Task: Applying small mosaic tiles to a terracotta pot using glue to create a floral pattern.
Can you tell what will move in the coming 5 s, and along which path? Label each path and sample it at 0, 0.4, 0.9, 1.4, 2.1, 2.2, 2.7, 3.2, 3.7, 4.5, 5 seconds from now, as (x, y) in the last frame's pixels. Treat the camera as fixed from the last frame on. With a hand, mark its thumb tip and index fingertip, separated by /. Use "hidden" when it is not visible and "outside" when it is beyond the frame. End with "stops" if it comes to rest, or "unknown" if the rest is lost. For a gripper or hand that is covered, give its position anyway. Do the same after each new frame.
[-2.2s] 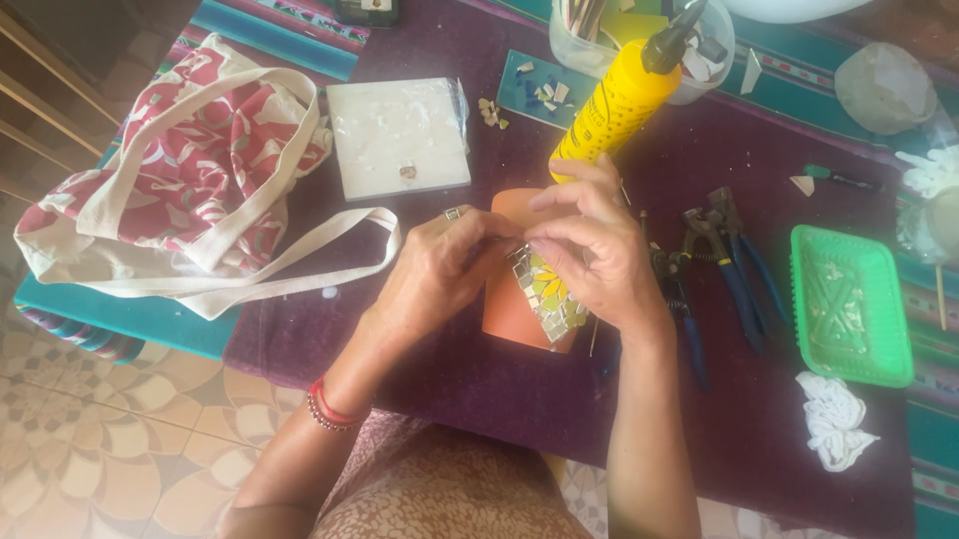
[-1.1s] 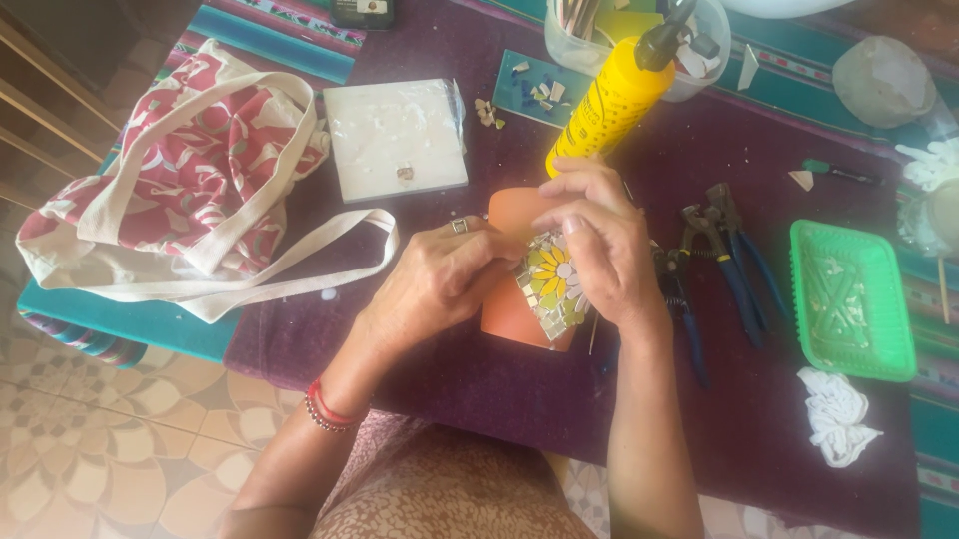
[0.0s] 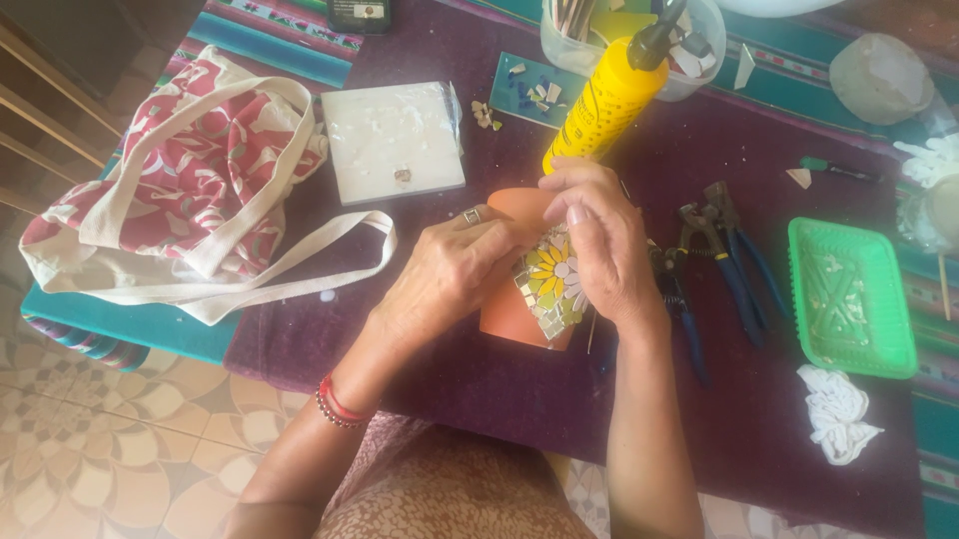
left hand: (521, 237)/(523, 253) (521, 235)/(527, 253) (508, 229)/(515, 222) (519, 245)/(523, 240) (519, 258)/(533, 255) (521, 259)/(535, 256) (524, 260)/(542, 252) (524, 258)/(550, 244) (521, 258)/(547, 239) (515, 202)/(522, 165) (522, 205)/(528, 167)
right hand: (574, 206)/(550, 226) (573, 206)/(549, 226) (576, 210)/(553, 242) (572, 214)/(553, 250) (582, 206)/(556, 243) (582, 206)/(555, 244) (586, 205)/(556, 237) (585, 205)/(557, 236) (584, 208)/(558, 236) (574, 211)/(556, 212) (551, 206)/(543, 197)

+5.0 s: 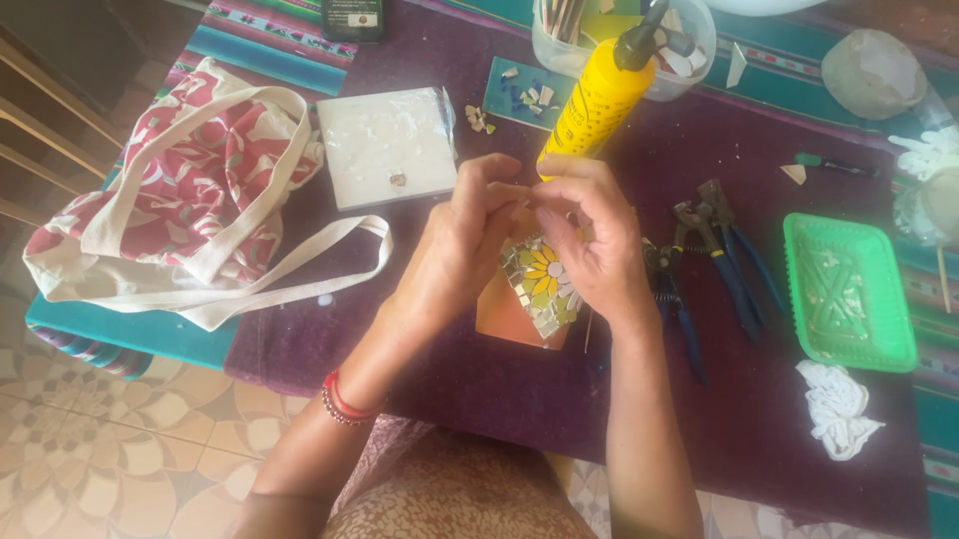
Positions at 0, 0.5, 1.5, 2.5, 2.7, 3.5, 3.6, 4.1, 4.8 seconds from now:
small mirror mosaic tile: (532, 199) (535, 199) (556, 201) (556, 164) (549, 163) (528, 154) (527, 154) (535, 155) (533, 164)
left hand: (512, 205)/(516, 167) (520, 200)/(520, 156) (542, 214)/(551, 208) (553, 174)/(551, 157) (552, 176)/(549, 156) (535, 163)/(533, 152) (535, 165)/(532, 154) (541, 164)/(539, 153) (548, 174)/(547, 159)
right hand: (539, 205)/(531, 196) (540, 196)/(537, 196) (560, 192)/(554, 203) (714, 186)/(626, 112) (715, 184)/(630, 117) (572, 196)/(557, 216) (568, 195)/(560, 221) (572, 194)/(556, 217) (586, 186)/(563, 205)

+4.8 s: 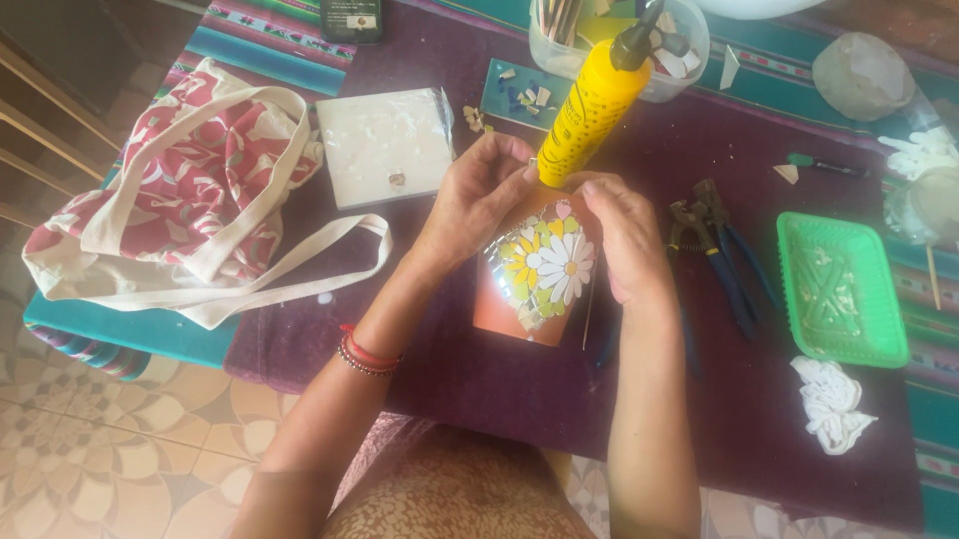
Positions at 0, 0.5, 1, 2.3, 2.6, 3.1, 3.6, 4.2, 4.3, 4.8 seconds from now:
yellow glue bottle: (598, 102) (598, 102) (598, 102) (597, 101) (596, 101) (596, 100) (597, 100) (607, 94) (611, 87) (636, 88)
small mirror mosaic tile: (533, 162) (526, 154) (533, 159) (536, 160) (534, 159) (535, 159) (548, 143) (563, 123) (560, 119) (558, 102)
left hand: (548, 171)/(546, 156) (540, 167)/(541, 154) (547, 172)/(547, 159) (537, 173)/(536, 166) (534, 171)/(533, 166) (553, 170)/(550, 156) (550, 149)/(538, 153) (553, 131)/(551, 123) (554, 129)/(551, 120) (554, 103)/(547, 109)
right hand: (585, 183)/(563, 202) (601, 170)/(566, 201) (599, 167)/(564, 204) (567, 136)/(627, 76) (553, 144)/(578, 93) (568, 143)/(601, 121) (557, 134)/(600, 92) (562, 118)/(604, 80) (563, 116)/(617, 69) (603, 86)/(665, 48)

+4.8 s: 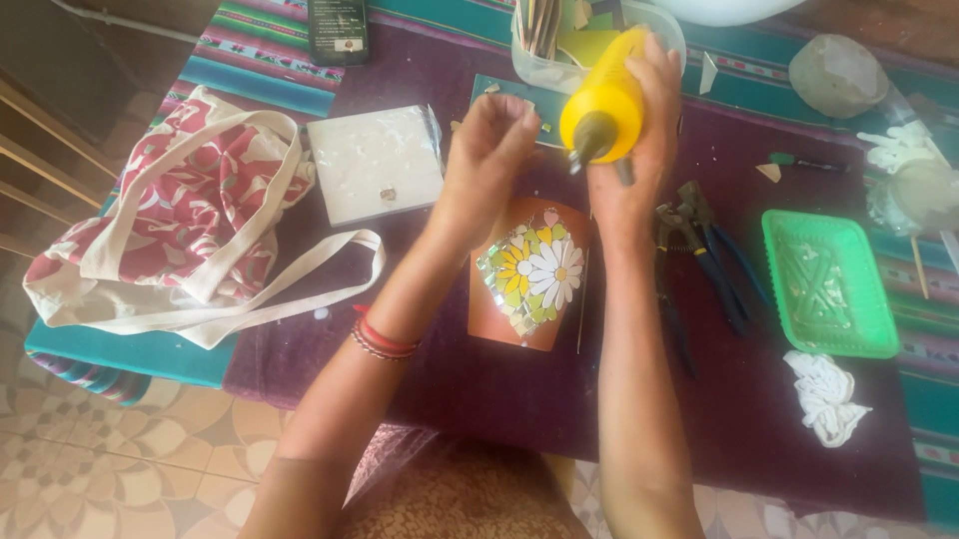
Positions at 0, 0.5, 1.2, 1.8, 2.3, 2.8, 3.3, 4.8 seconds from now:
yellow glue bottle: (610, 99) (587, 111) (603, 99) (653, 100) (642, 101) (664, 105) (660, 103) (705, 119)
small mirror mosaic tile: (536, 115) (547, 118) (571, 145) (507, 186) (502, 214) (503, 227) stops
left hand: (532, 116)/(527, 122) (546, 133)/(549, 125) (567, 154)/(568, 137) (502, 194)/(498, 189) (501, 217)/(496, 209) (493, 236)/(496, 227) (492, 233)/(497, 228) (489, 234)/(490, 220)
right hand: (580, 98)/(635, 60) (538, 136)/(585, 116) (564, 162)/(553, 102) (548, 153)/(609, 87) (537, 181)/(594, 104) (527, 180)/(606, 103) (517, 164)/(622, 88) (606, 186)/(698, 104)

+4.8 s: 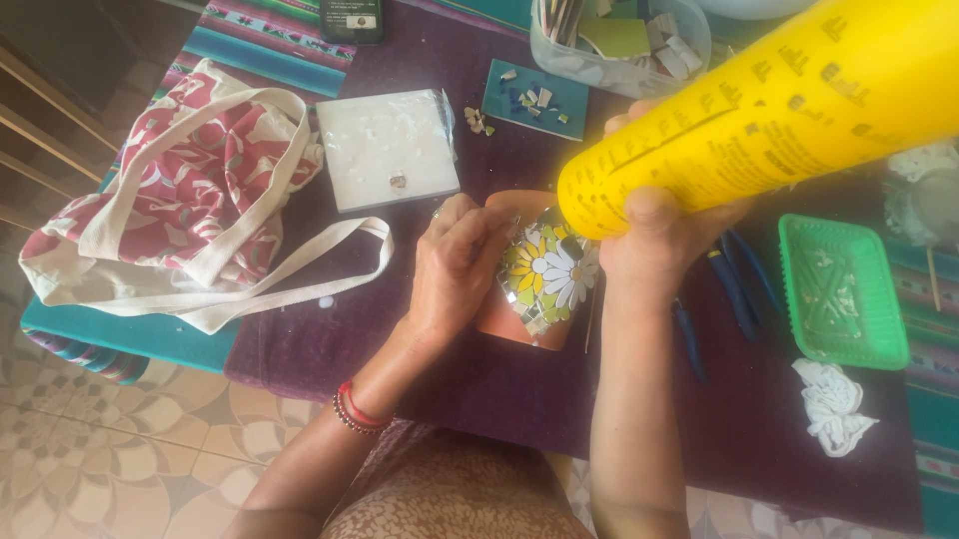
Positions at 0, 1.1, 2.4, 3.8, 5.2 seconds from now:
yellow glue bottle: (757, 120) (664, 246) (693, 49) (588, 120) (588, 120)
small mirror mosaic tile: (515, 220) (547, 174) hidden hidden (534, 208)
left hand: (506, 228)/(508, 214) (544, 188)/(541, 181) outside (529, 174)/(527, 162) (525, 213)/(521, 182)
right hand: (641, 186)/(746, 102) (565, 239)/(664, 141) (636, 80)/outside (653, 128)/(655, 116) (542, 190)/(546, 206)

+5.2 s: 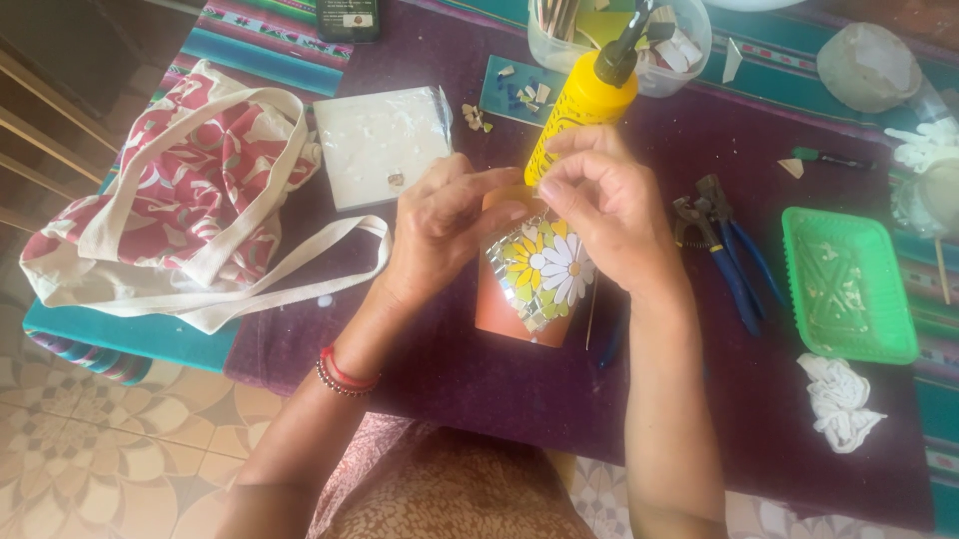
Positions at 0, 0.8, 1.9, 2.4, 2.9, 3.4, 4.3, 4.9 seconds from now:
small mirror mosaic tile: (530, 204) (531, 210) (519, 217) (521, 215) (524, 219) stops
left hand: (521, 209)/(516, 177) (523, 211)/(529, 196) (522, 226)/(521, 221) (519, 223)/(519, 221) (518, 221)/(517, 219) (517, 222)/(515, 221) (517, 223)/(518, 209) (514, 228)/(520, 218)
right hand: (538, 185)/(543, 202) (532, 199)/(542, 207) (553, 184)/(552, 188) (549, 188)/(548, 185) (537, 222)/(535, 199) stops

